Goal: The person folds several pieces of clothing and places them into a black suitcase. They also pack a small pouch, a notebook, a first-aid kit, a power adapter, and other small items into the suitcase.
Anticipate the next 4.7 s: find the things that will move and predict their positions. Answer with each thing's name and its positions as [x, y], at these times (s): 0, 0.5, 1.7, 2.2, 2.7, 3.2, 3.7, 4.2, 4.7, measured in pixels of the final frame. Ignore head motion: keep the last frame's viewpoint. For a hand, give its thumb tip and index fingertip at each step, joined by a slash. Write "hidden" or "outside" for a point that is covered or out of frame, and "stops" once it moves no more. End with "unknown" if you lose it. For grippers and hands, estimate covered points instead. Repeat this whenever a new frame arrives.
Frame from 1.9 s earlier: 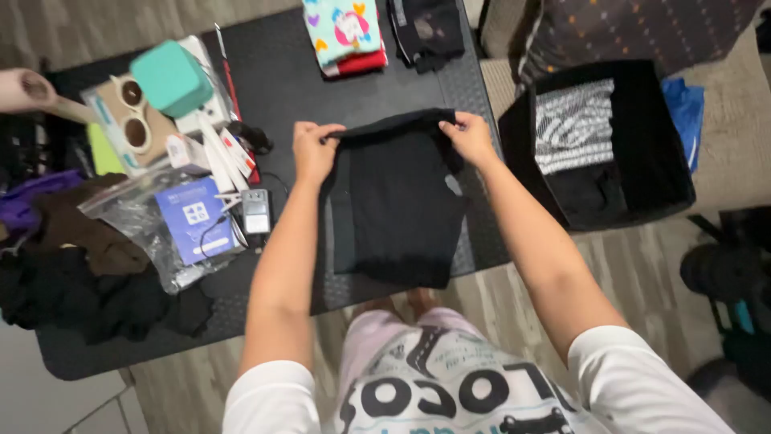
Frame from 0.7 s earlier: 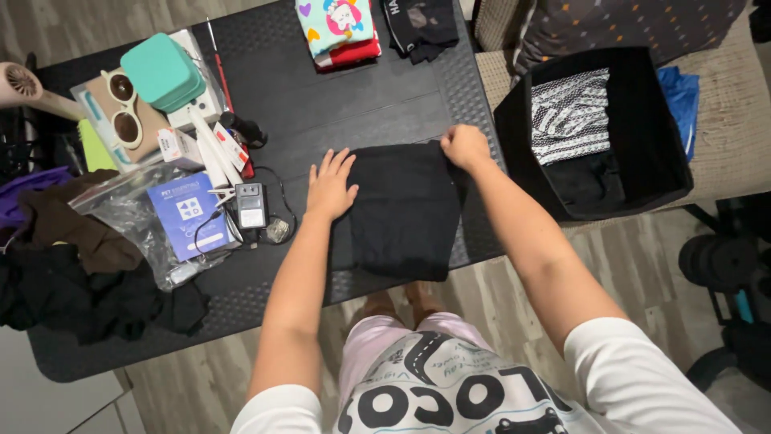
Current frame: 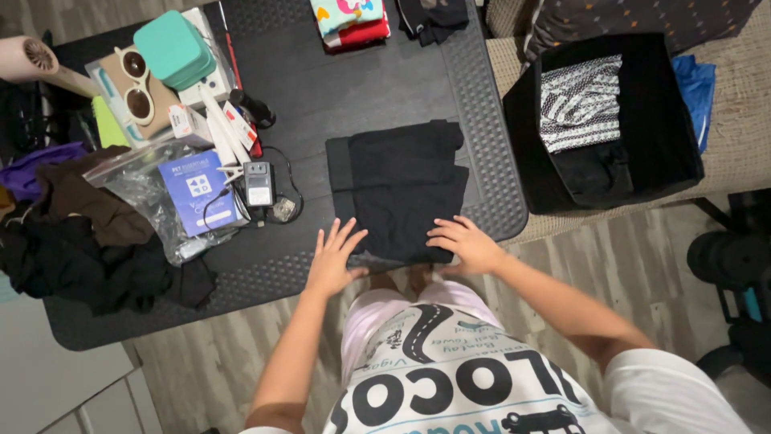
black boxer shorts with dark waistband: [398, 193] [389, 183] [389, 189] [386, 197] [384, 193] [383, 191] [390, 214] [388, 205] [394, 208]
left hand: [363, 271]/[366, 231] [343, 246]/[338, 237] [401, 239]/[419, 205] [381, 265]/[400, 239] [375, 227]/[360, 210] [395, 244]/[402, 212] [388, 218]/[392, 211] [361, 200]/[354, 199] [377, 207]/[365, 208]
right hand: [449, 265]/[433, 245] [446, 211]/[445, 204] [443, 200]/[449, 208] [446, 236]/[420, 220] [418, 209]/[426, 210] [415, 202]/[418, 213] [409, 225]/[406, 207] [411, 183]/[420, 181] [437, 182]/[440, 197]

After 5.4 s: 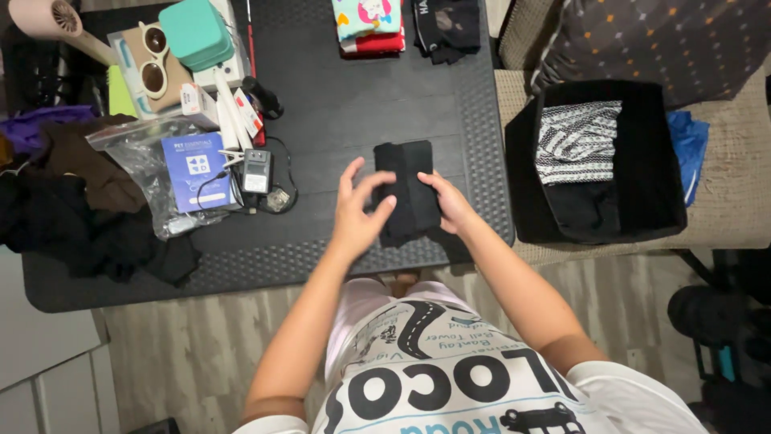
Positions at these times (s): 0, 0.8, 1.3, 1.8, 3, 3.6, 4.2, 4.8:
black boxer shorts with dark waistband: [406, 189] [328, 53] [322, 49] [329, 55] stops
black underwear with tan waistband: hidden hidden hidden hidden [86, 265] [189, 301] [347, 241] [449, 204]
left hand: [391, 202]/[386, 177] [327, 62]/[320, 10] [320, 61]/[301, 7] [281, 222]/[247, 204] [127, 246]/[115, 243] [185, 280]/[172, 257] [302, 231]/[309, 205] [489, 233]/[504, 205]
right hand: [422, 176]/[410, 169] [366, 84]/[355, 83] [351, 99]/[344, 97] [305, 157]/[301, 157] [227, 247]/[224, 245] [210, 270]/[205, 250] [410, 232]/[422, 209] [504, 213]/[501, 206]

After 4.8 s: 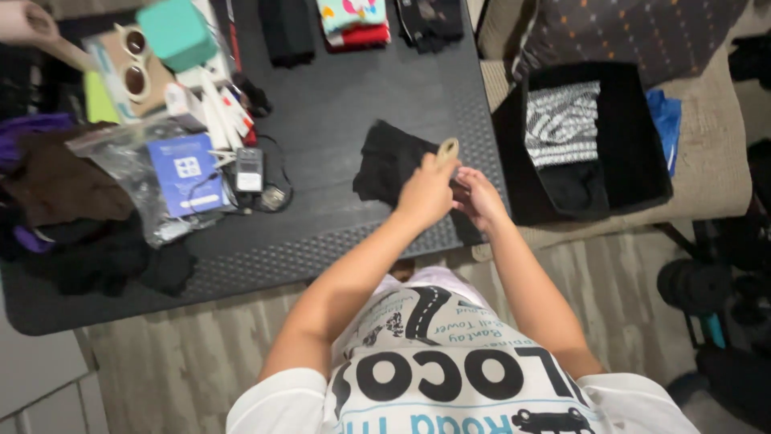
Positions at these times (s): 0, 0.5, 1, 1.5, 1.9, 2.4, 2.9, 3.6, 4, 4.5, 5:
black underwear with tan waistband: [404, 166] [412, 176] [402, 176] [371, 154] [302, 85] [301, 33] [271, 21] stops
brown sock with red logo: [66, 178] [66, 178] [66, 178] [66, 178] [66, 178] [66, 178] [66, 178] [66, 178] [101, 212] [129, 250] [326, 171]
left hand: [444, 191]/[455, 161] [425, 191]/[440, 168] [393, 196]/[356, 196] [328, 174]/[341, 178] [298, 91]/[278, 77] [303, 43]/[278, 26] [274, 59]/[234, 24] [131, 235]/[81, 247] [145, 234]/[131, 238] [111, 261]/[121, 241] [287, 191]/[308, 180]
right hand: [463, 177]/[460, 172] [476, 186]/[473, 182] [416, 174]/[438, 156] [388, 163]/[379, 156] [344, 123]/[348, 104] [346, 99]/[350, 85] [332, 111]/[329, 102] [217, 214]/[209, 212] [220, 226]/[214, 226] [209, 195]/[202, 216] [337, 166]/[318, 150]

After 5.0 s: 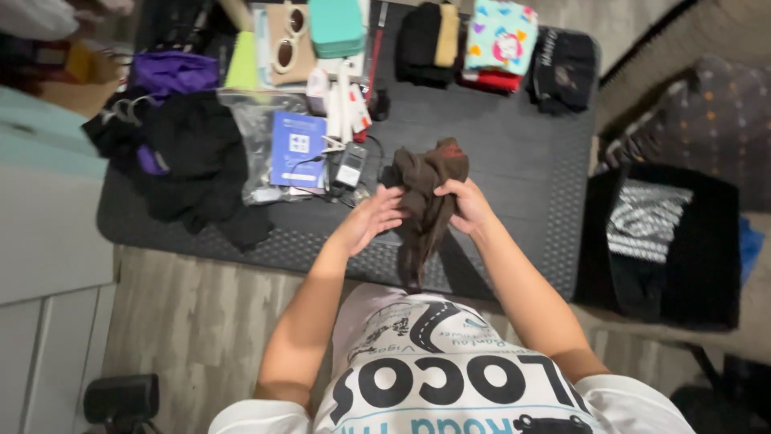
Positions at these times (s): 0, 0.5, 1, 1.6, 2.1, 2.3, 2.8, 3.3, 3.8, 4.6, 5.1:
brown sock with red logo: [434, 193] [459, 185] [480, 166] [504, 133] [496, 139] [501, 143] [487, 173] [518, 165] [487, 175] [502, 160] [535, 105]
brown sock: [412, 187] [403, 146] [384, 144] [430, 108] [431, 106] [429, 116] [465, 91] [454, 185] [458, 185] [472, 170] [495, 119]
left hand: [385, 195]/[404, 191] [405, 168]/[407, 142] [401, 144]/[400, 134] [427, 128]/[411, 92] [424, 117]/[425, 86] [429, 118]/[426, 83] [460, 69]/[479, 43] [404, 180]/[409, 174] [471, 194]/[462, 140] [501, 134]/[494, 100] [534, 97]/[519, 73]
right hand: [440, 190]/[427, 169] [474, 182]/[467, 162] [498, 151]/[482, 144] [548, 115]/[497, 106] [539, 128]/[491, 113] [542, 130]/[495, 117] [534, 153]/[494, 146] [535, 155]/[507, 144] [488, 158]/[466, 154] [542, 127]/[493, 118] [486, 159]/[506, 112]

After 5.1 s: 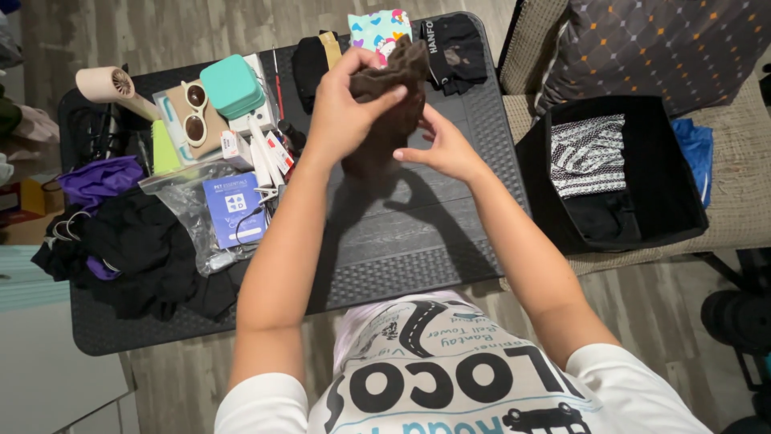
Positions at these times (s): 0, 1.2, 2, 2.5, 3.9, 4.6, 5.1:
brown sock with red logo: [388, 108] [395, 217] [365, 228] [375, 233] [725, 197] [768, 144] hidden
brown sock: [376, 127] [367, 222] [362, 227] [369, 232] [693, 196] hidden hidden
left hand: [400, 94]/[379, 76] [409, 288]/[402, 269] [390, 266]/[388, 248] [362, 221]/[330, 198] [540, 244]/[540, 234] [503, 231]/[499, 221] [308, 245]/[299, 237]
right hand: [400, 158]/[403, 107] [392, 195]/[407, 179] [383, 217]/[386, 202] [390, 254]/[401, 236] [710, 208]/[712, 211] [530, 172]/[520, 166] [347, 201]/[343, 199]

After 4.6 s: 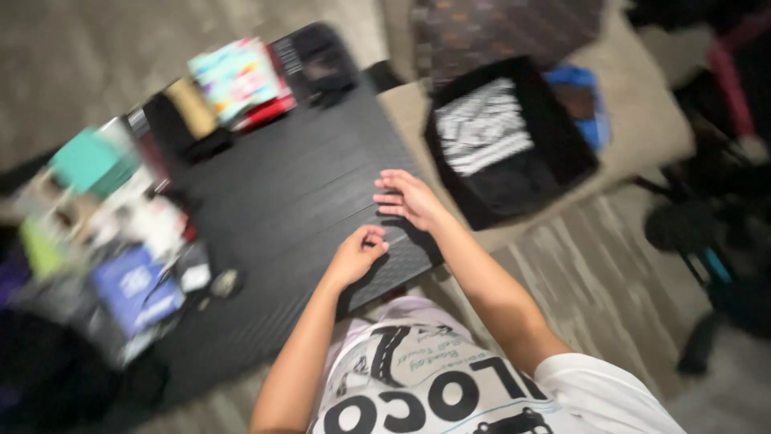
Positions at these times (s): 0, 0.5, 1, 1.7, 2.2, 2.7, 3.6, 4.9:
black shirt with white tag: [48, 374] [48, 374] [48, 374] [6, 370] outside [34, 321] [315, 223] [661, 89]
black garment with grey straps: outside outside outside outside [61, 380] [52, 385] [46, 383] hidden
left hand: [384, 246]/[381, 236] [186, 326]/[177, 321] [96, 326]/[67, 349] [127, 345]/[118, 349] [93, 364]/[84, 359] [58, 369]/outside [205, 204]/[233, 188] [483, 168]/[486, 163]
right hand: [390, 182]/[384, 177] [214, 269]/[212, 267] [156, 313]/[157, 315] [109, 321]/[114, 301] [59, 291]/[56, 307] [88, 219]/[59, 235] [453, 165]/[428, 151] [669, 96]/[705, 101]

